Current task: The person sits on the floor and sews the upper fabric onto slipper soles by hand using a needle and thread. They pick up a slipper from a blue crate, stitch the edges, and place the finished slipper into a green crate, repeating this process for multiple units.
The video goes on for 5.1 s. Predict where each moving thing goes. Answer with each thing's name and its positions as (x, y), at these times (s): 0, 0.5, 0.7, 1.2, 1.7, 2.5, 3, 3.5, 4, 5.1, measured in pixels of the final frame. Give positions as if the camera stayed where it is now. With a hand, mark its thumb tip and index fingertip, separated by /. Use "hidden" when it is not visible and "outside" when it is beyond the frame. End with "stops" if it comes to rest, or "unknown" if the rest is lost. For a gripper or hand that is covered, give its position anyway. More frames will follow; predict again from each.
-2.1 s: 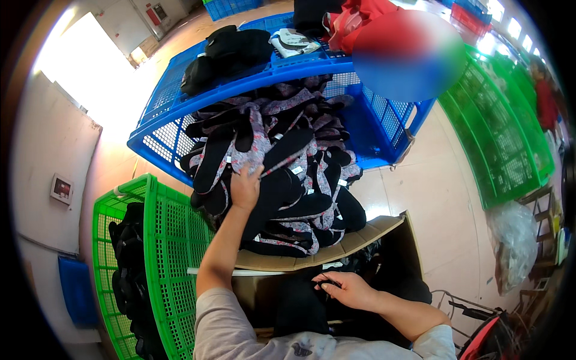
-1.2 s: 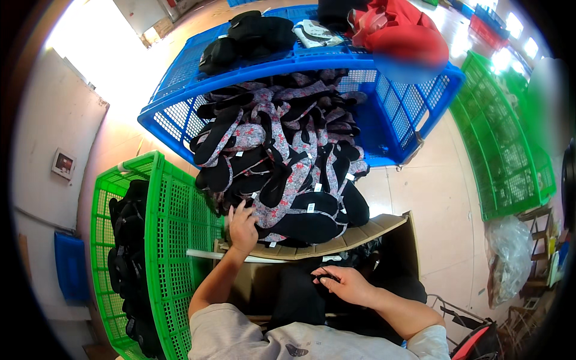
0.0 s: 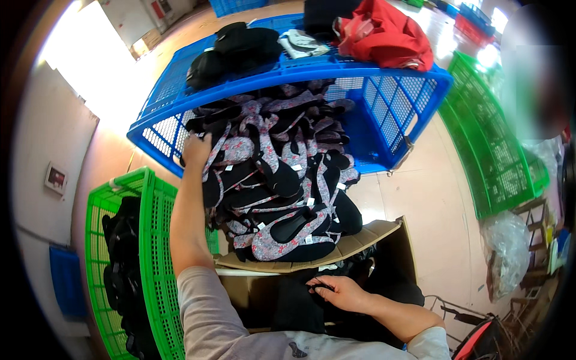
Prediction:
floral slipper with black sole: (210, 148) (236, 151) (244, 157) (228, 189) (234, 220) (229, 223) (238, 242) (259, 239) stops
floral slipper with black sole: (275, 160) (275, 160) (275, 160) (275, 160) (275, 160) (275, 160) (275, 160) (267, 198) (268, 211) (279, 220)
left hand: (208, 135)/(192, 133) (228, 135)/(223, 133) (238, 140)/(233, 140) (253, 173)/(248, 178) (260, 209)/(254, 207) (231, 198)/(226, 191) (235, 226)/(234, 231) (275, 190)/(271, 179) (280, 204)/(272, 192) (261, 175)/(251, 159)

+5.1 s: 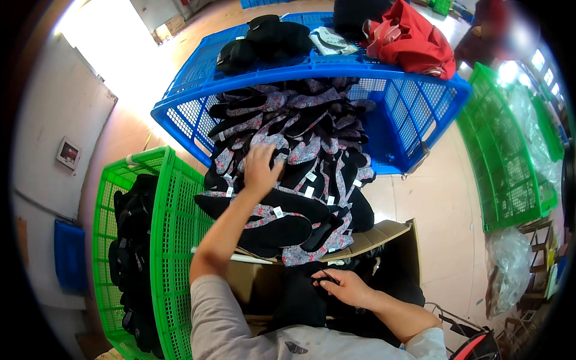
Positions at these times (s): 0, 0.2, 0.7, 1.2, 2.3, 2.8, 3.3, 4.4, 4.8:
small black thread snips: (327, 279) (329, 277) (330, 278) (331, 278) (333, 268) (351, 280) (365, 320) (379, 286) (412, 271)
floral slipper with black sole: (268, 146) (269, 144) (273, 141) (273, 148) (266, 145) (231, 219) (317, 330) (256, 202) (256, 202)
floral slipper with black sole: (304, 121) (304, 121) (311, 126) (310, 134) (317, 180) (400, 186) stops
left hand: (282, 164)/(274, 148) (288, 138)/(275, 124) (312, 144)/(297, 127) (302, 146)/(298, 138) (266, 181)/(265, 154) (227, 249)/(222, 226) (302, 353)/(317, 344) (361, 195)/(365, 190) (388, 207)/(393, 200)
right hand: (321, 284)/(314, 276) (323, 281)/(316, 273) (323, 281)/(317, 272) (325, 282)/(318, 273) (327, 274)/(320, 266) (339, 283)/(333, 276) (351, 323)/(346, 314) (374, 287)/(364, 277) (401, 271)/(398, 261)

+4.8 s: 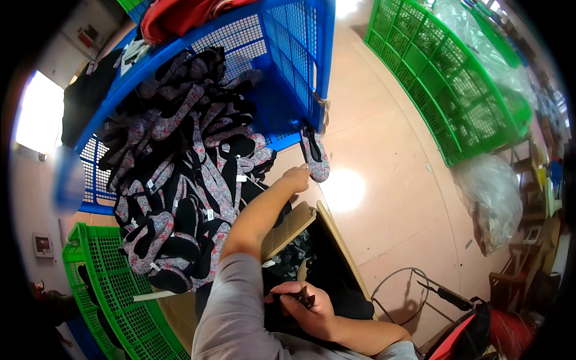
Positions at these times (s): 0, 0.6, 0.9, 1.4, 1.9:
small black thread snips: (301, 297) (319, 277) (310, 280) (267, 284) (285, 310)
floral slipper with black sole: (314, 153) (317, 154) (311, 171) (268, 160) (201, 356)
left hand: (304, 184)/(309, 173) (320, 178)/(322, 166) (316, 189)/(318, 177) (267, 177)/(264, 165) (196, 354)/(194, 347)
right hand: (283, 300)/(273, 290) (302, 279)/(295, 269) (293, 281)/(287, 271) (252, 288)/(246, 279) (270, 315)/(265, 301)

